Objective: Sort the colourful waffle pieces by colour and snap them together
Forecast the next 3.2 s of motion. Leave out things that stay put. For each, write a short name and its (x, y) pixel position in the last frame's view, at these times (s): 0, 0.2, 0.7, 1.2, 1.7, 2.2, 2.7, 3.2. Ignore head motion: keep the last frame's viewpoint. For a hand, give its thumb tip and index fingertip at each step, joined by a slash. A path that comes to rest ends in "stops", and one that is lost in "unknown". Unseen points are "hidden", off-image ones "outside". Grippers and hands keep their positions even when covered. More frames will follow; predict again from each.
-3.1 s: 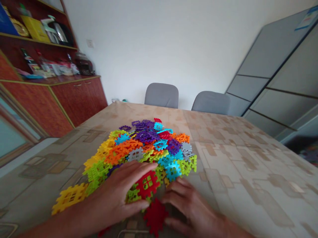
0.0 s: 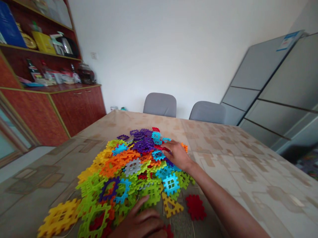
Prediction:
red window waffle piece: (168, 231) (168, 231) (168, 231) (168, 231) outside outside hidden hidden
red window waffle piece: (163, 147) (169, 150) (180, 187) (169, 235) outside outside outside outside
right hand: (162, 151)/(160, 153) (169, 155)/(167, 156) (176, 187)/(178, 180) outside/(174, 227) outside/(158, 216) outside/(162, 215) outside/(149, 225) (173, 222)/(167, 197)

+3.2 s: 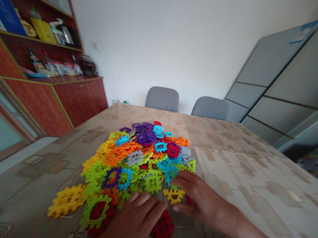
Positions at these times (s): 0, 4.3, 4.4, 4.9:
red window waffle piece: (98, 213) hidden (160, 218) (166, 225)
right hand: (174, 209)/(168, 187) (200, 189)/(191, 173) (200, 190)/(190, 174) outside/(169, 201)

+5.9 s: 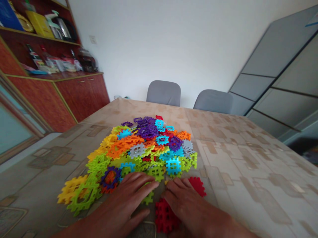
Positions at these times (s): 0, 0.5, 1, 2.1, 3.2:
red window waffle piece: (165, 215) (165, 216) (173, 209) (170, 212) (167, 212)
left hand: (142, 208)/(160, 187) (142, 206)/(160, 187) (143, 208)/(161, 190) (144, 205)/(161, 189) (150, 236)/(161, 188)
right hand: outside/(156, 199) outside/(155, 200) (185, 228)/(166, 190) (172, 230)/(162, 198) (168, 233)/(159, 195)

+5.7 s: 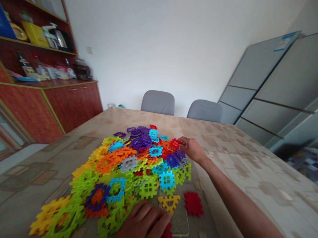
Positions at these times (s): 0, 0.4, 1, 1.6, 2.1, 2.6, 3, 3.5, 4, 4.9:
red window waffle piece: (173, 145) (172, 160) (159, 236) (162, 237) (162, 237) (163, 236) (160, 237) (163, 235) stops
red open-frame waffle piece: hidden hidden hidden hidden hidden hidden hidden hidden (167, 150) (188, 216)
red open-frame waffle piece: hidden hidden hidden hidden hidden hidden hidden hidden (142, 168) (143, 176)
right hand: (175, 145)/(177, 145) (178, 161)/(177, 163) (167, 234)/outside (180, 209)/(185, 219) (184, 193)/(192, 204) (186, 191)/(191, 203) (184, 196)/(186, 199) (188, 207)/(182, 195) (164, 155)/(165, 153) (193, 207)/(191, 208)

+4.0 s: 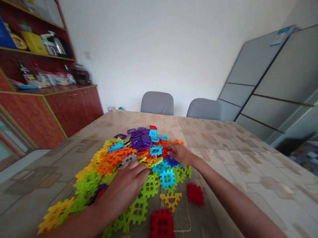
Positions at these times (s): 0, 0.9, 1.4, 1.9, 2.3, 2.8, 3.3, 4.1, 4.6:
red open-frame waffle piece: (166, 149) (189, 211) (189, 206) (198, 210) (193, 210) (196, 207) (198, 207) (195, 205) (194, 210)
red open-frame waffle piece: (143, 167) (144, 175) (159, 193) (196, 208) (193, 208) (196, 206) (198, 206) (195, 204) (194, 209)
left hand: (141, 178)/(151, 176) (142, 177)/(150, 174) (155, 198)/(168, 184) (188, 219)/(203, 199) (181, 235)/(181, 211) outside/(169, 210) outside/(168, 209) outside/(171, 211) (163, 221)/(167, 198)
right hand: (165, 154)/(165, 152) (194, 203)/(192, 204) (196, 216)/(184, 199) (203, 190)/(202, 195) (198, 223)/(186, 197) (204, 209)/(186, 205) (199, 225)/(194, 198) (202, 218)/(189, 194) (197, 225)/(187, 199)

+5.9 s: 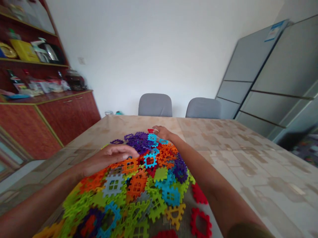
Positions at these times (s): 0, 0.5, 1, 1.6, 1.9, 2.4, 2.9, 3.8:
solid red waffle piece: (151, 131) (149, 134) (147, 145) (160, 168) (175, 167) (201, 191) (200, 192) (200, 195)
left hand: (130, 151)/(135, 153) (119, 143)/(121, 143) (127, 146)/(127, 145) (139, 189)/(148, 187) outside outside/(180, 232) outside/(178, 223) outside/(167, 219)
right hand: (151, 134)/(151, 131) (145, 137)/(146, 135) (151, 157)/(141, 141) (158, 170)/(165, 176) (174, 159)/(174, 164) (207, 191)/(200, 181) (206, 200)/(199, 187) outside/(160, 227)

